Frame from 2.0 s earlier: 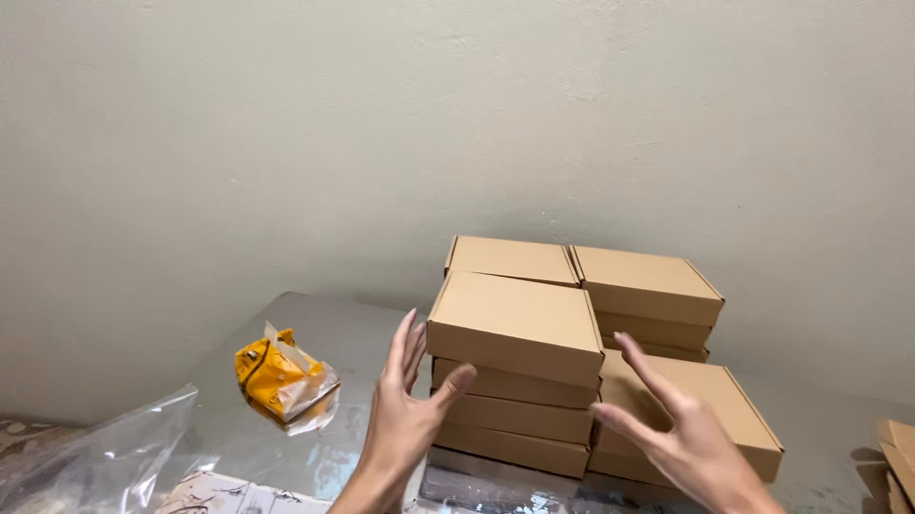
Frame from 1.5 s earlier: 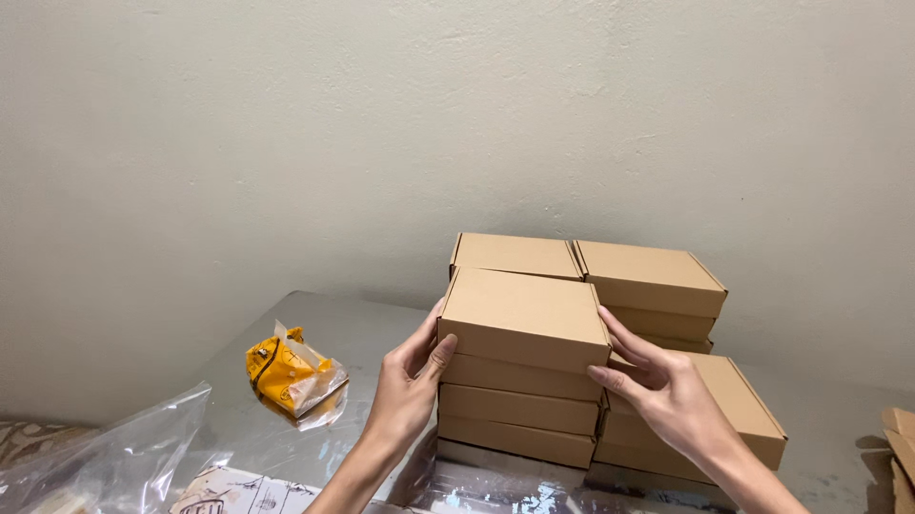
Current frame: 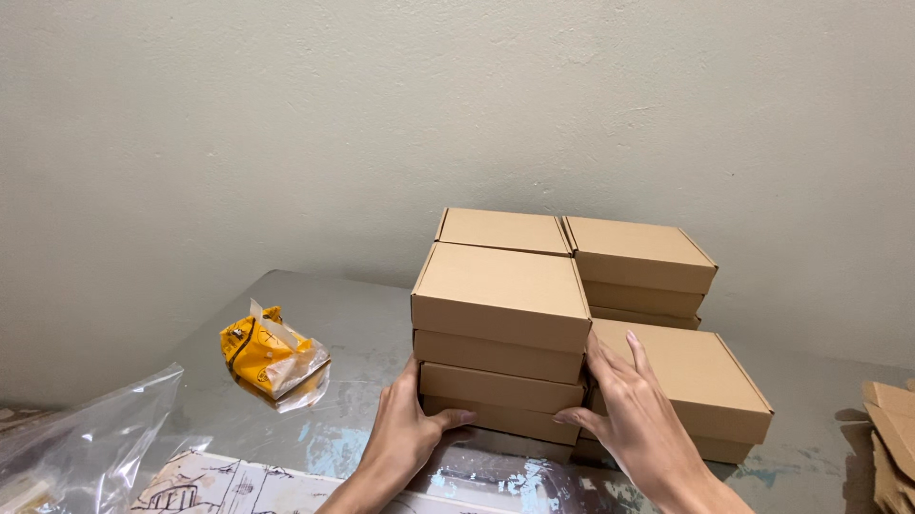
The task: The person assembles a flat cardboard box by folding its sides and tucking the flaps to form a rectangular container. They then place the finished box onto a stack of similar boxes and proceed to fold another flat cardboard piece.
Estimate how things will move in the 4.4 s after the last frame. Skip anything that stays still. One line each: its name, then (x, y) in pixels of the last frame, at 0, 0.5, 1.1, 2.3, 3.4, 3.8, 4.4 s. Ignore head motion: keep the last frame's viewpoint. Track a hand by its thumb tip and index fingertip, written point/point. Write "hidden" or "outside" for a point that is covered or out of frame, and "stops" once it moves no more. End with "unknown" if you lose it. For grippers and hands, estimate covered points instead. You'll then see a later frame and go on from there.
brown cardboard box: (681, 385) (681, 385) (707, 389) (695, 392) (684, 395) (681, 386) (685, 394)
left hand: (474, 417)/(444, 352) (489, 403)/(450, 355) (485, 392)/(449, 364) (496, 417)/(450, 351) (500, 406)/(450, 338) (503, 402)/(455, 342) (497, 385)/(413, 308)
right hand: (559, 419)/(585, 323) (689, 445)/(720, 338) (690, 439)/(722, 361) (699, 429)/(740, 375) (708, 437)/(740, 372) (701, 435)/(734, 379) (711, 439)/(746, 370)

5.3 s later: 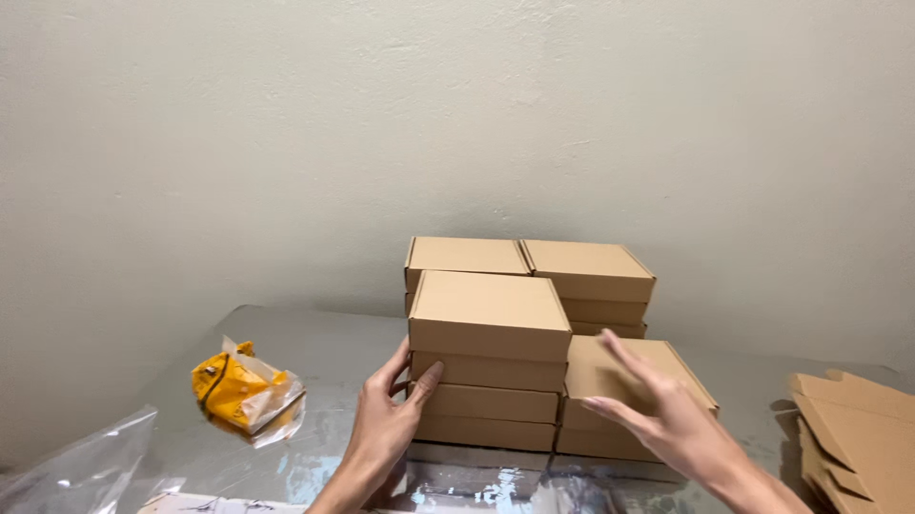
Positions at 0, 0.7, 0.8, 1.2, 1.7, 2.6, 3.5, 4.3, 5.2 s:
brown cardboard box: (489, 326) (385, 318) (356, 326) outside stops
flat die-cut cardboard sheet: (865, 435) (865, 435) (865, 435) outside outside outside outside outside hidden
left hand: (442, 365)/(423, 328) (314, 363)/(307, 333) (287, 361)/(286, 330) (273, 365)/(244, 321) (266, 490)/(280, 430) outside/(435, 512) outside outside outside
right hand: (594, 408)/(608, 328) (620, 452)/(611, 403) outside/(679, 459) outside outside outside outside outside outside

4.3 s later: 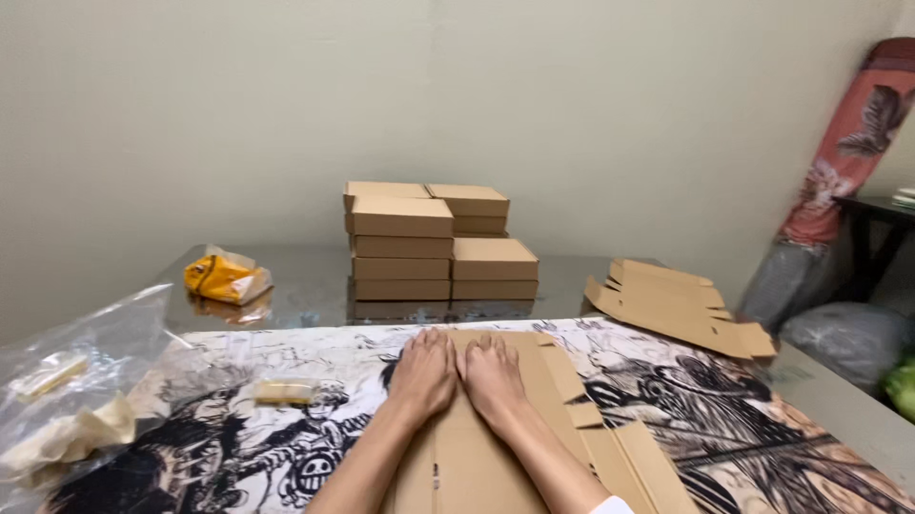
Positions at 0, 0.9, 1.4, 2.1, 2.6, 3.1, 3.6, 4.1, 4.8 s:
flat die-cut cardboard sheet: (512, 435) (508, 434) (509, 433) (509, 429) (506, 424) (502, 429) (503, 425) (501, 416) (493, 413)
left hand: (452, 345)/(446, 334) (463, 329)/(451, 333) (464, 337)/(454, 337) (466, 349)/(446, 335) (470, 353)/(457, 337) (467, 331)/(457, 332) (464, 324)/(449, 332) (462, 325)/(451, 323) (467, 362)/(454, 342)
right hand: (460, 355)/(469, 357) (456, 384)/(451, 353) (479, 394)/(488, 346) (529, 362)/(534, 344) (526, 386)/(537, 349) (475, 392)/(496, 342) (444, 395)/(437, 382) (448, 410)/(435, 387) (504, 407)/(481, 381)

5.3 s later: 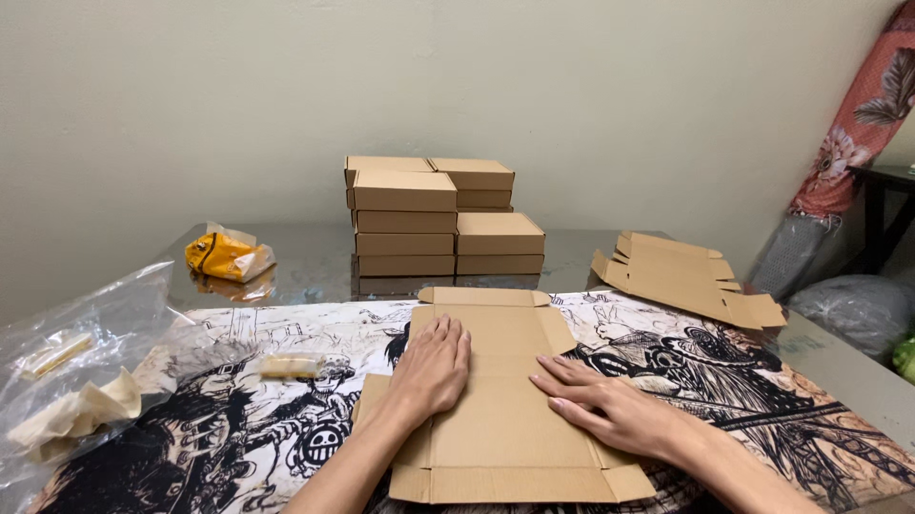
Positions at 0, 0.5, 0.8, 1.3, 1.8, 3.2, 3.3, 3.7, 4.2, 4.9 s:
left hand: (468, 339)/(456, 322) (443, 304)/(447, 297) (418, 291)/(436, 289) (425, 305)/(435, 303) (464, 339)/(451, 321) (473, 363)/(459, 326) (470, 364)/(456, 321) (439, 328)/(442, 305) (400, 293)/(430, 295) (455, 337)/(455, 333)
right hand: (556, 408)/(528, 378) (464, 393)/(440, 365) (428, 392)/(414, 365) (432, 391)/(415, 375) (466, 403)/(446, 371) (549, 445)/(528, 388) (534, 442)/(509, 389) (442, 423)/(423, 379) (406, 450)/(398, 386) (434, 448)/(433, 402)

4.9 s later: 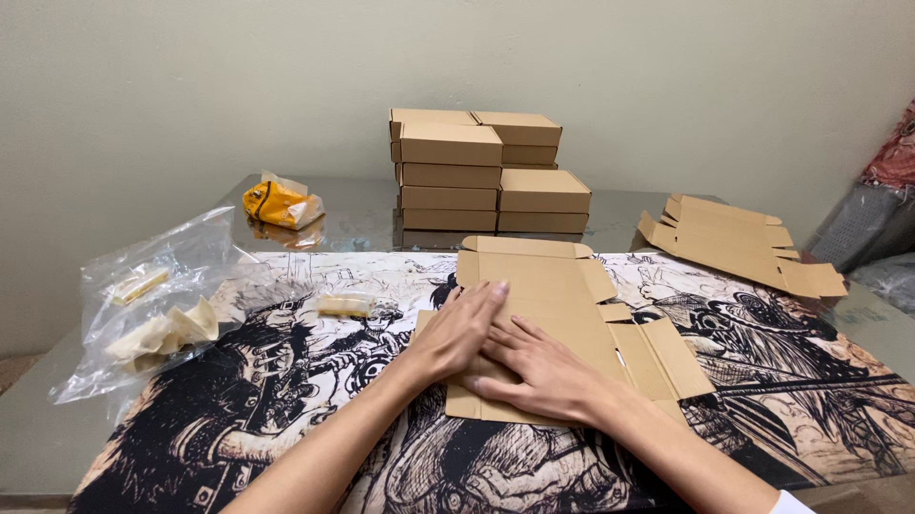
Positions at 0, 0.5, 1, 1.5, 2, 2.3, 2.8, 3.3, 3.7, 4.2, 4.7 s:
flat die-cut cardboard sheet: (540, 326) (540, 326) (535, 332) (544, 326) (543, 328) (541, 326) (547, 339) (551, 344) (555, 351) (574, 356) (573, 350)
left hand: (502, 286)/(498, 285) (521, 311)/(500, 289) (533, 341)/(502, 302) (551, 383)/(528, 319) (548, 383)/(529, 312) (554, 393)/(531, 313) (600, 414)/(537, 325) (621, 421)/(568, 344) (693, 469)/(700, 419) (754, 465)/(722, 371) (706, 483)/(688, 485)
right hand: (477, 389)/(475, 349) (478, 391)/(481, 334) (556, 382)/(549, 329) (619, 383)/(604, 335) (630, 419)/(618, 333) (627, 392)/(617, 337) (630, 361)/(638, 326) (654, 359)/(656, 321) (632, 305)/(626, 283) (620, 301)/(624, 282) (593, 286)/(607, 272)

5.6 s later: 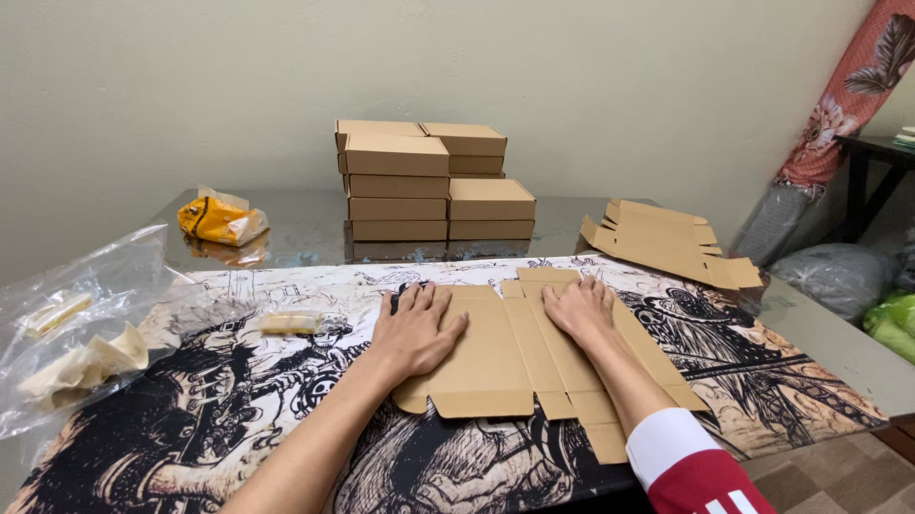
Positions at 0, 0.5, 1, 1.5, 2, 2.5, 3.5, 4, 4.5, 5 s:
left hand: (464, 314)/(449, 292) (462, 312)/(448, 292) (459, 311)/(446, 292) (454, 300)/(445, 291) (437, 287)/(436, 289) (491, 321)/(479, 304) (523, 359)/(483, 308) (517, 351)/(486, 303) (519, 358)/(488, 312) (518, 360)/(489, 313)
right hand: (548, 284)/(579, 282) (525, 290)/(533, 280) (553, 296)/(580, 297) (451, 310)/(461, 296) (464, 356)/(462, 307) (501, 361)/(492, 313) (589, 365)/(568, 327) (598, 389)/(585, 331) (565, 324)/(574, 303) (508, 286)/(532, 277)

